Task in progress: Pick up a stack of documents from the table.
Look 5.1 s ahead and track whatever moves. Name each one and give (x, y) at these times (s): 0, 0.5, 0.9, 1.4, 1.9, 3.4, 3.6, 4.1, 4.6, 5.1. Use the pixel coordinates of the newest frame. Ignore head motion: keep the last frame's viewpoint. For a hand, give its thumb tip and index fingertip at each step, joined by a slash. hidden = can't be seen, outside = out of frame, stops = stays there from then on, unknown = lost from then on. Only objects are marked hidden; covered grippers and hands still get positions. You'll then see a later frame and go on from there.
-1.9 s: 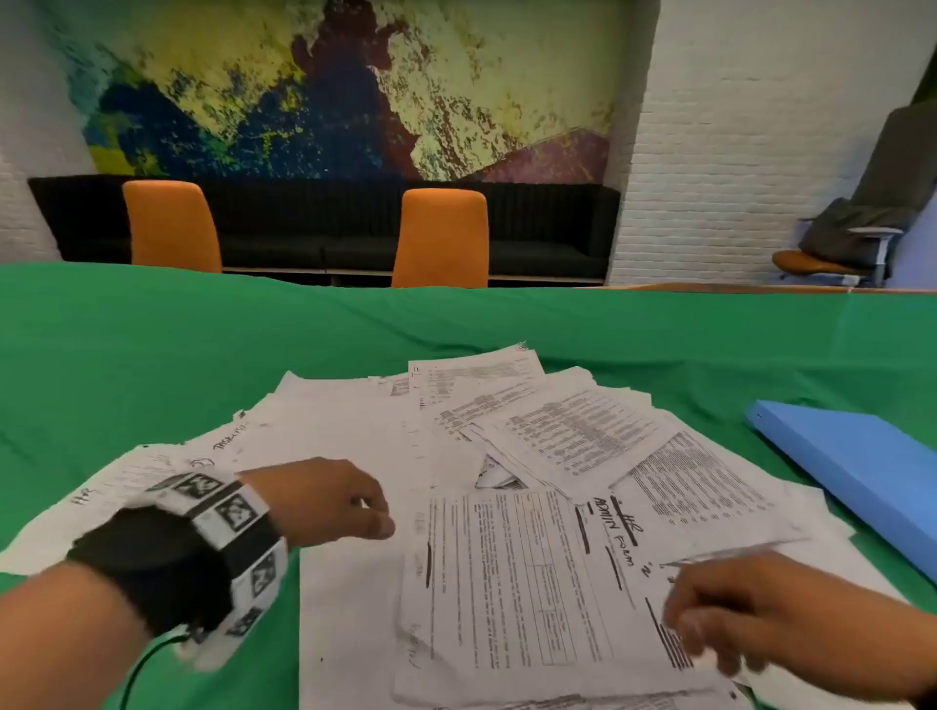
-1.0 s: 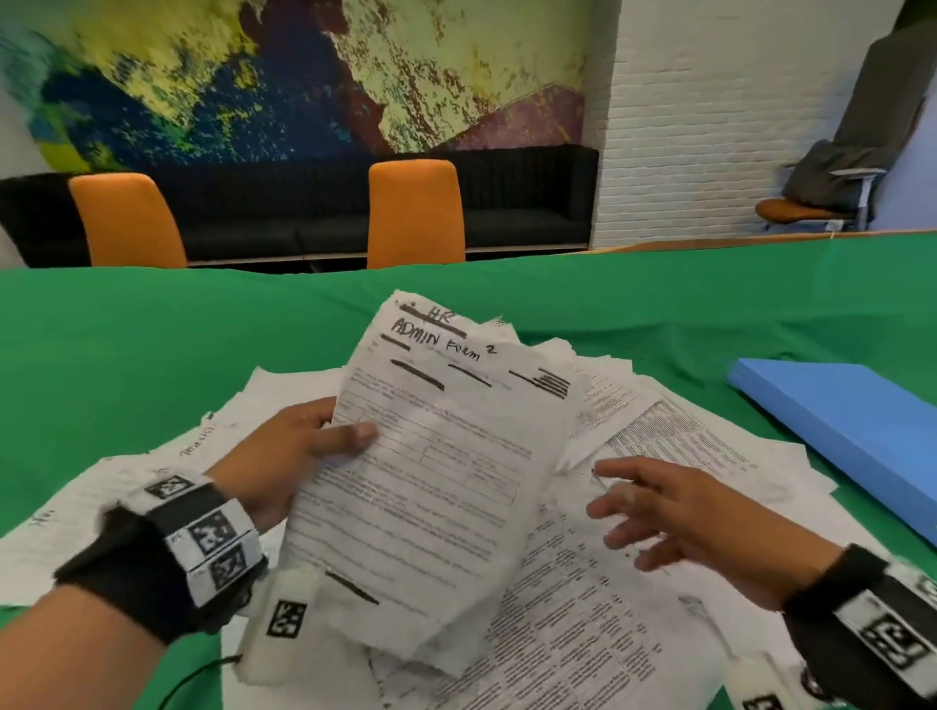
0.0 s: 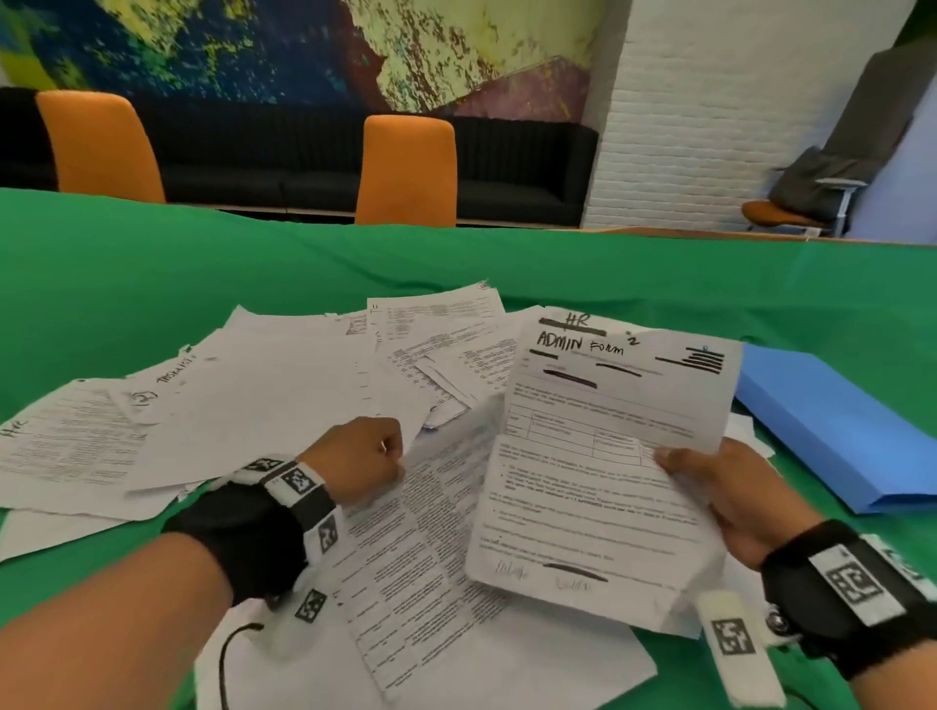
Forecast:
stack of documents headed HR Admin Form: (608, 466) (520, 437) (562, 440) (692, 394) (679, 349) (590, 475) (552, 519) (541, 471) (625, 519) (601, 421)
printed sheet with dense text table: (425, 564) (365, 387) hidden hidden hidden hidden hidden hidden hidden hidden
printed sheet with rows of text: (483, 363) (483, 363) (483, 363) (483, 363) (483, 363) (425, 526) (408, 530) hidden hidden hidden
printed sheet with rows of text: hidden hidden hidden hidden hidden hidden hidden hidden (506, 432) (457, 355)
left hand: (400, 470)/(391, 465) (317, 406)/(313, 403) (342, 535)/(334, 509) (343, 531)/(347, 486) (373, 545)/(376, 441) (423, 466)/(402, 426) (430, 457)/(403, 425) (492, 397)/(503, 377) (499, 409)/(463, 372) (473, 352)/(466, 336)
right hand: (651, 456)/(644, 434) (573, 429)/(556, 409) (607, 417)/(597, 394) (736, 395)/(735, 394) (689, 327)/(674, 309) (628, 454)/(628, 440) (606, 494)/(594, 469) (602, 446)/(588, 418) (696, 495)/(709, 451) (675, 411)/(655, 378)

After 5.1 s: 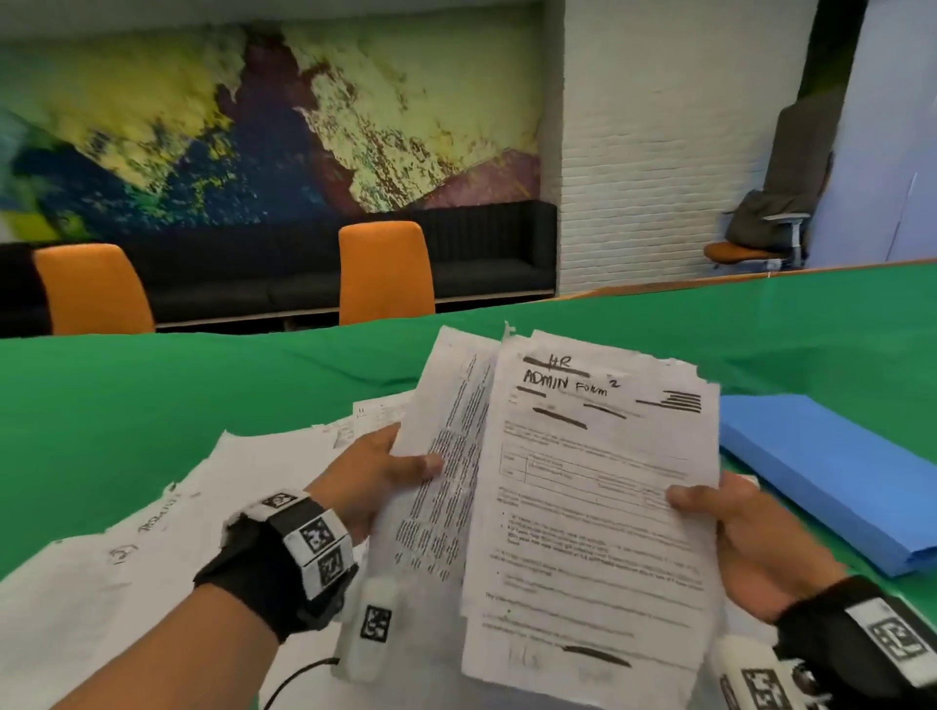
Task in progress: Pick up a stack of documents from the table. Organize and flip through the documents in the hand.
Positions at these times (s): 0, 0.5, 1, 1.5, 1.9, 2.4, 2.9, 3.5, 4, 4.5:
stack of documents headed HR Admin Form: (593, 520) (440, 460) (447, 535) (456, 525) (388, 440) (395, 474) (422, 548) (434, 564) (542, 556) (555, 591)
left hand: (450, 466)/(444, 444) (363, 482)/(355, 443) (370, 531)/(333, 479) (359, 469)/(321, 381) (296, 468)/(316, 443) (297, 500)/(311, 462) (354, 552)/(333, 519) (333, 460)/(338, 413) (372, 551)/(378, 546) (299, 621)/(290, 519)
right hand: (666, 497)/(640, 461) (520, 463)/(517, 425) (502, 508)/(494, 481) (524, 495)/(512, 479) (489, 518)/(473, 498) (502, 576)/(484, 533) (490, 543)/(481, 511) (526, 483)/(527, 457) (569, 525)/(578, 497) (595, 577)/(592, 562)

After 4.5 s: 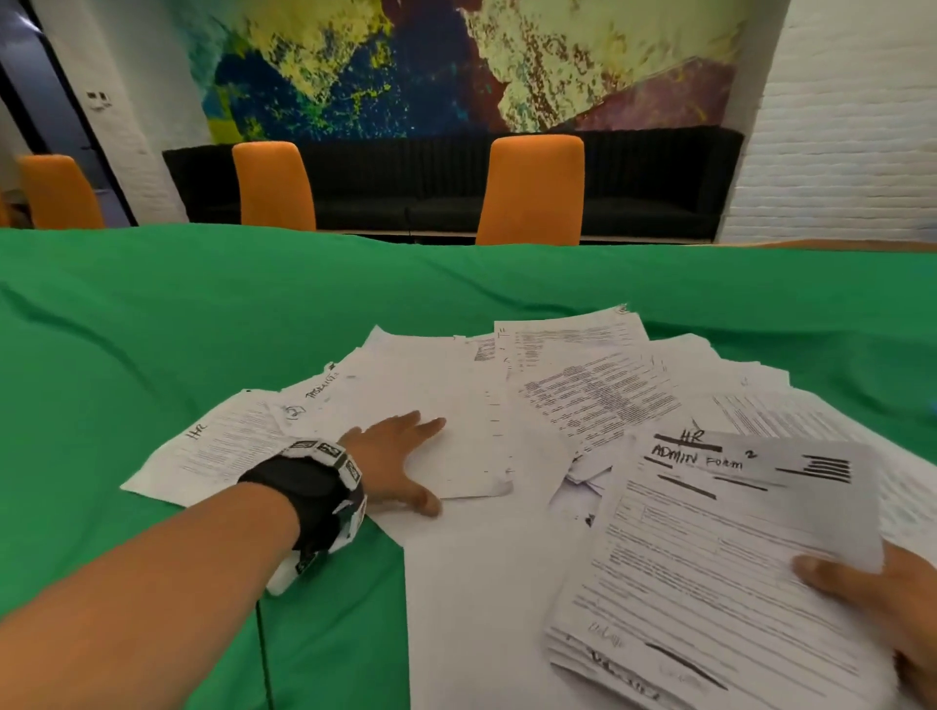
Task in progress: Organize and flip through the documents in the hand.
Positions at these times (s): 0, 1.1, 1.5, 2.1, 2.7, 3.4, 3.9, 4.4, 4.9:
stack of documents headed HR Admin Form: (725, 571) (762, 546) (815, 488) (641, 510) (761, 532) (666, 412) (662, 418) (726, 581) (840, 527)
printed sheet marked HR: hidden (492, 542) (490, 553) (473, 677) (525, 420) hidden hidden hidden hidden
bunch of printed table sheets: hidden (628, 670) (651, 707) (651, 707) (651, 707) (651, 707) (651, 707) (651, 707) (521, 602)
left hand: (443, 514)/(437, 418) (414, 473)/(446, 474) (368, 452)/(376, 477) (501, 342)/(525, 328) (461, 431)/(485, 400) (549, 212)/(580, 248) (500, 383)/(491, 334) (392, 544)/(364, 477) (404, 521)/(430, 511)
right hand: (788, 573)/(786, 555) (794, 576)/(777, 554) (876, 462)/(868, 434) (735, 409)/(682, 358) (792, 448)/(772, 412) (756, 369)/(720, 337) (754, 434)/(756, 342) (803, 555)/(781, 519) (902, 536)/(863, 483)

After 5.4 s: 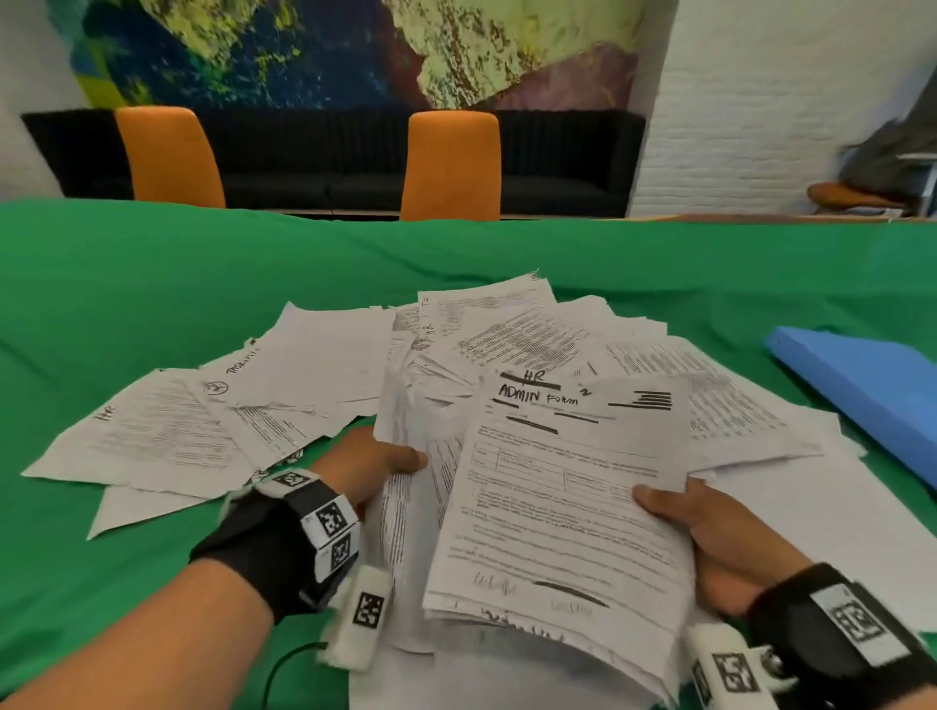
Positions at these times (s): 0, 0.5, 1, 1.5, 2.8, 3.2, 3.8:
stack of documents headed HR Admin Form: (564, 520) (617, 369) (521, 356) (522, 393) (534, 404) (569, 400) (533, 437)
bunch of printed table sheets: (417, 512) (405, 363) hidden hidden hidden hidden hidden
left hand: (431, 465)/(425, 455) (367, 310)/(372, 300) (443, 323)/(430, 290) (437, 357)/(432, 329) (425, 318)/(421, 311) (424, 318)/(420, 299) (299, 372)/(248, 367)
right hand: (630, 501)/(608, 473) (688, 366)/(661, 339) (600, 345)/(609, 303) (577, 396)/(566, 357) (649, 318)/(665, 310) (624, 389)/(615, 355) (544, 464)/(563, 425)

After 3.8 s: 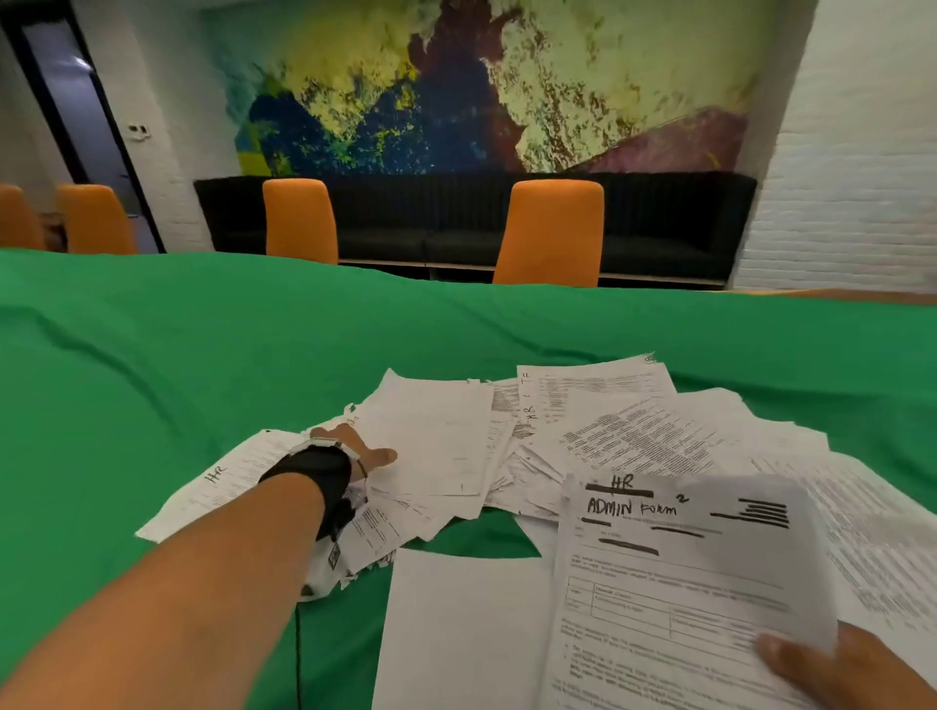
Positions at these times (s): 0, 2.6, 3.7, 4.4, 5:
stack of documents headed HR Admin Form: (688, 608) hidden outside outside (645, 641)
sheets marked Tasklist: (403, 461) hidden (475, 704) hidden hidden

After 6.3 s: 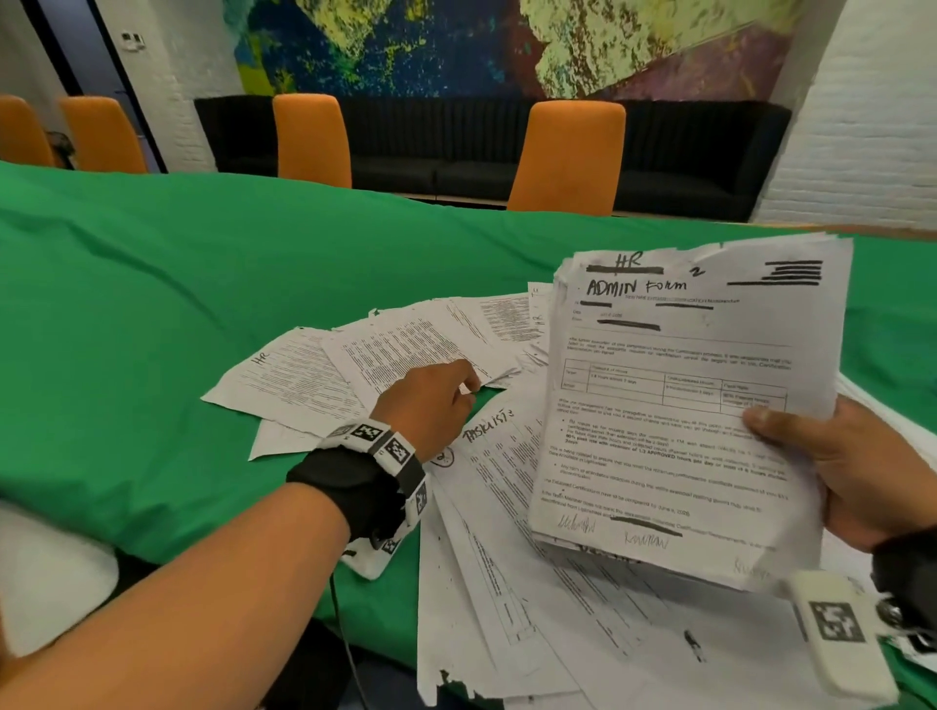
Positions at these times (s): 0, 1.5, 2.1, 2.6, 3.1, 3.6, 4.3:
stack of documents headed HR Admin Form: (685, 410) (631, 424) (625, 360) (615, 365) (627, 355) (711, 409) (858, 370)
blank-backed white sheet: hidden (618, 578) (618, 578) (618, 578) (618, 578) (618, 578) (609, 364)
left hand: (472, 390)/(477, 387) (485, 299)/(524, 327) (532, 335)/(535, 303) (523, 376)/(521, 339) (536, 365)/(542, 329) (490, 465)/(457, 416) (519, 324)/(538, 322)
right hand: (749, 418)/(734, 383) (693, 427)/(667, 400) (692, 386)/(679, 363) (671, 407)/(664, 371) (663, 414)/(654, 379) (755, 447)/(743, 423) (864, 413)/(875, 386)

